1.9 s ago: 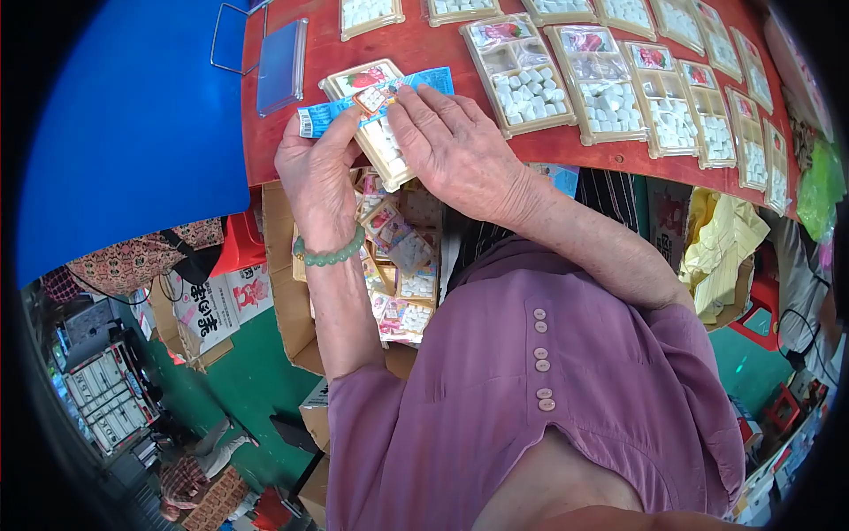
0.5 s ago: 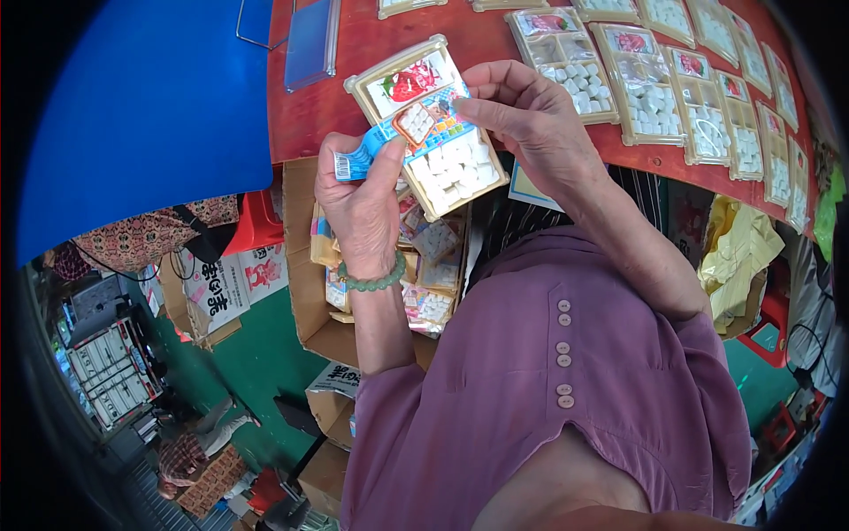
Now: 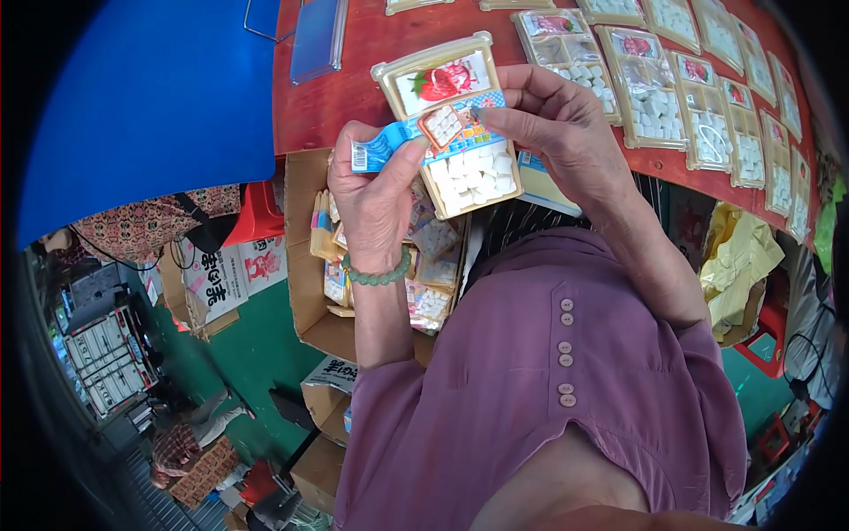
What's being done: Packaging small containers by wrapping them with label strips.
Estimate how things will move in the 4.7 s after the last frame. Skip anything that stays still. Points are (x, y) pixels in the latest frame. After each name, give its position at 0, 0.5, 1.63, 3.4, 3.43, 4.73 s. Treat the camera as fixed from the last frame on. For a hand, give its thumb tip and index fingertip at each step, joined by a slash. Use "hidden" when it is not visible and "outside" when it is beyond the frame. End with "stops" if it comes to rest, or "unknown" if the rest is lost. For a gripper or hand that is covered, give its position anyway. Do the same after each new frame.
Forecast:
clear candy container with strawberry card: (448, 127) (466, 146) (464, 152) (477, 224) (461, 222) (388, 226)
blue label strip: (443, 126) (473, 159) (465, 158) hidden hidden (382, 217)
blue label strip: hidden hidden hidden (544, 173) (544, 173) (570, 168)
yellow backing sheet with labels: (545, 185) (545, 185) (545, 185) (545, 185) (545, 185) (572, 185)
left hand: (410, 140)/(384, 146) (428, 157)/(441, 125) (458, 194)/(455, 153) (477, 240)/(467, 229) (463, 238)/(455, 227) (529, 166)/(527, 164)
right hand: (488, 118)/(473, 84) (508, 144)/(488, 104) (498, 151)/(484, 117) (489, 243)/(485, 224) (488, 243)/(479, 215) (588, 211)/(586, 200)

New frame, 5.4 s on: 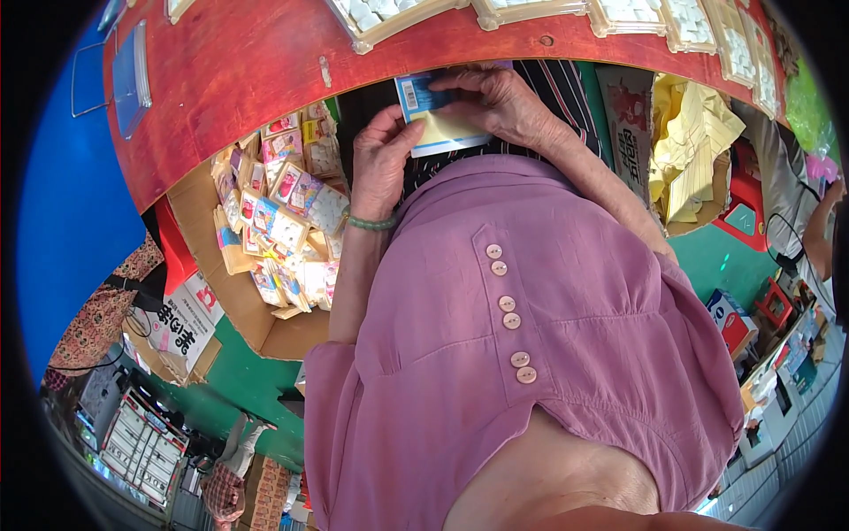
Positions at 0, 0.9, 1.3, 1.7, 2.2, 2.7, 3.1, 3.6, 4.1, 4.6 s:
blue label strip: (435, 92) (439, 109) (444, 108) (443, 109) (447, 112) (449, 111) (446, 115) (443, 115) (439, 114) (443, 105)
yellow backing sheet with labels: (448, 114) (464, 112) (469, 110) (471, 112) (475, 111) (475, 106) (472, 110) (474, 109) (465, 110) (462, 114)
left hand: (418, 120)/(422, 111) (443, 137)/(438, 137) (447, 137)/(444, 133) (452, 137)/(446, 136) (453, 139)/(441, 150) (453, 146)/(443, 151) (451, 149)/(444, 153) (452, 147)/(445, 152) (450, 145)/(443, 156) (434, 123)/(428, 147)
right hand: (451, 109)/(435, 89) (454, 131)/(447, 117) (463, 129)/(456, 118) (465, 124)/(457, 116) (466, 133)/(459, 125) (471, 140)/(467, 134) (468, 134)/(460, 128) (456, 142)/(454, 129) (454, 131)/(450, 125) (457, 117)/(454, 118)

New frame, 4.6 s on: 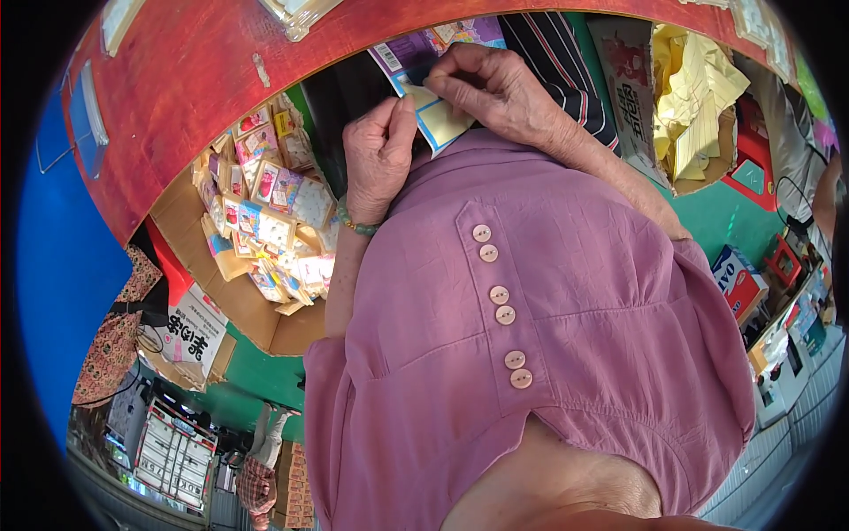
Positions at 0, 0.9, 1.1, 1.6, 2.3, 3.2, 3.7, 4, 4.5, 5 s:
clear candy container with strawberry card: (297, 11) (297, 11) (297, 11) (297, 11) (297, 11) (297, 11) (297, 11) (297, 11) (230, 8) (231, 22)
blue label strip: (417, 78) (651, 57) (594, 42) (426, 85) (423, 124) (204, 114) (180, 182) (148, 168) (158, 87) (159, 38)
yellow backing sheet with labels: (435, 88) (426, 82) (399, 91) stops
left hand: (410, 99)/(407, 125) (364, 99)/(358, 112) (394, 108)/(375, 88) (399, 111)/(436, 118) (344, 184)/(366, 181) (183, 211)/(191, 191) (167, 247)/(170, 223) (154, 250)/(150, 227) (137, 188)/(137, 170) (128, 117)/(130, 110)
right hand: (435, 89)/(432, 90) (695, 72)/(687, 62) (616, 65)/(611, 66) (439, 145)/(443, 126) (485, 79)/(469, 67) (265, 15)/outside (206, 112)/(204, 89) (177, 82)/(183, 56) (197, 3)/outside outside

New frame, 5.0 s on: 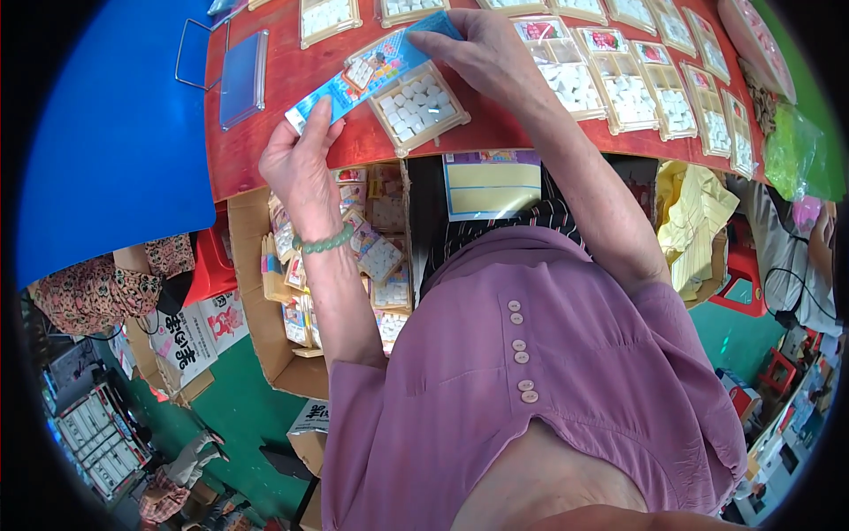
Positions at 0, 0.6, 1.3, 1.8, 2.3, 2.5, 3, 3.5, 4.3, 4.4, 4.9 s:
clear candy container with strawberry card: (406, 92) (406, 92) (406, 92) (406, 92) (406, 92) (408, 90) (409, 93) (400, 131) (420, 155) (421, 155) (423, 173)
blue label strip: (371, 69) (394, 65) (399, 65) (400, 67) (402, 66) (402, 66) (400, 72) (387, 112) (403, 139) (403, 139) (415, 162)
left hand: (318, 102)/(315, 99) (348, 88)/(344, 94) (359, 90)/(353, 94) (364, 91)/(355, 98) (371, 90)/(349, 109) (376, 85)/(346, 111) (378, 89)/(345, 117) (366, 134)/(344, 161) (384, 165)/(374, 160) (382, 166)/(372, 161) (385, 200)/(371, 183)
right hand: (414, 40)/(425, 41) (437, 41)/(447, 47) (441, 47)/(454, 39) (442, 49)/(457, 39) (438, 54)/(453, 41) (440, 53)/(456, 40) (427, 61)/(460, 48) (410, 94)/(446, 73) (427, 115)/(465, 95) (429, 115)/(467, 96) (458, 131)/(460, 125)

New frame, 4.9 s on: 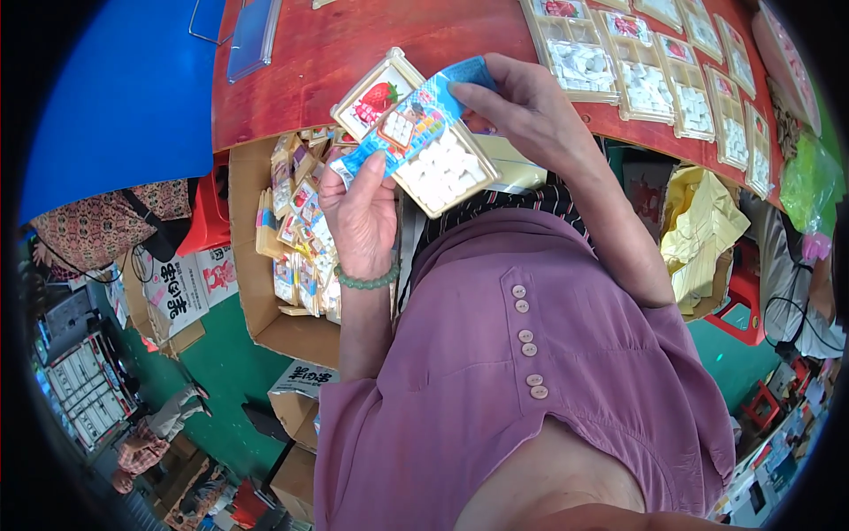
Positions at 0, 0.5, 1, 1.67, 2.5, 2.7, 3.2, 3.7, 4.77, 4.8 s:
clear candy container with strawberry card: (415, 134) (489, 179) (467, 158) (490, 166) (494, 189) (494, 194) (486, 154) (367, 196) (308, 190) (308, 190)
blue label strip: (409, 122) (482, 183) (458, 155) (492, 172) (500, 209) (500, 214) (483, 164) (367, 192) (299, 183) (299, 183)
left hand: (374, 157)/(362, 139) (441, 181)/(410, 190) (423, 170)/(409, 162) (444, 182)/(450, 146) (476, 236)/(506, 125) (483, 258)/(529, 152) (475, 191)/(470, 156) (352, 207)/(351, 199) (464, 130)/(458, 122) (462, 131)/(457, 122)
right hand: (456, 94)/(460, 90) (511, 159)/(470, 147) (545, 162)/(553, 142) (519, 155)/(495, 143) (503, 172)/(475, 154) (508, 182)/(479, 165) (497, 155)/(486, 133) (491, 202)/(479, 172) (535, 173)/(531, 170) (534, 171)/(530, 168)

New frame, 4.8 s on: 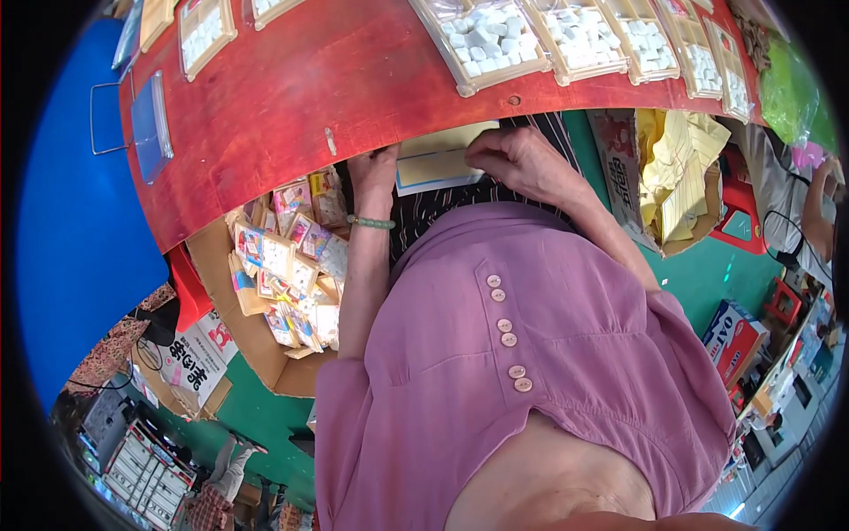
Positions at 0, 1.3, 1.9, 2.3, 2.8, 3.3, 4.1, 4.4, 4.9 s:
yellow backing sheet with labels: (442, 157) (464, 163) (466, 159) (461, 160) (465, 160) (461, 162) (441, 165) (458, 162) (458, 162)
purple label strip: hidden (463, 152) (474, 156) (468, 154) (470, 152) (465, 150) (619, 125) (619, 145) (495, 168)
left hand: (396, 133)/(388, 124) (446, 185)/(442, 178) (453, 188)/(453, 180) (449, 190)/(448, 182) (454, 188)/(451, 177) (456, 177)/(453, 184) (391, 177)/(397, 182) (419, 182)/(411, 169) (457, 174)/(475, 187)
right hand: (478, 162)/(474, 158) (464, 178)/(459, 164) (476, 188)/(480, 184) (475, 180)/(468, 169) (469, 182)/(467, 165) (463, 165)/(462, 158) (662, 138)/(657, 131) (630, 155)/(623, 154) (483, 204)/(488, 191)

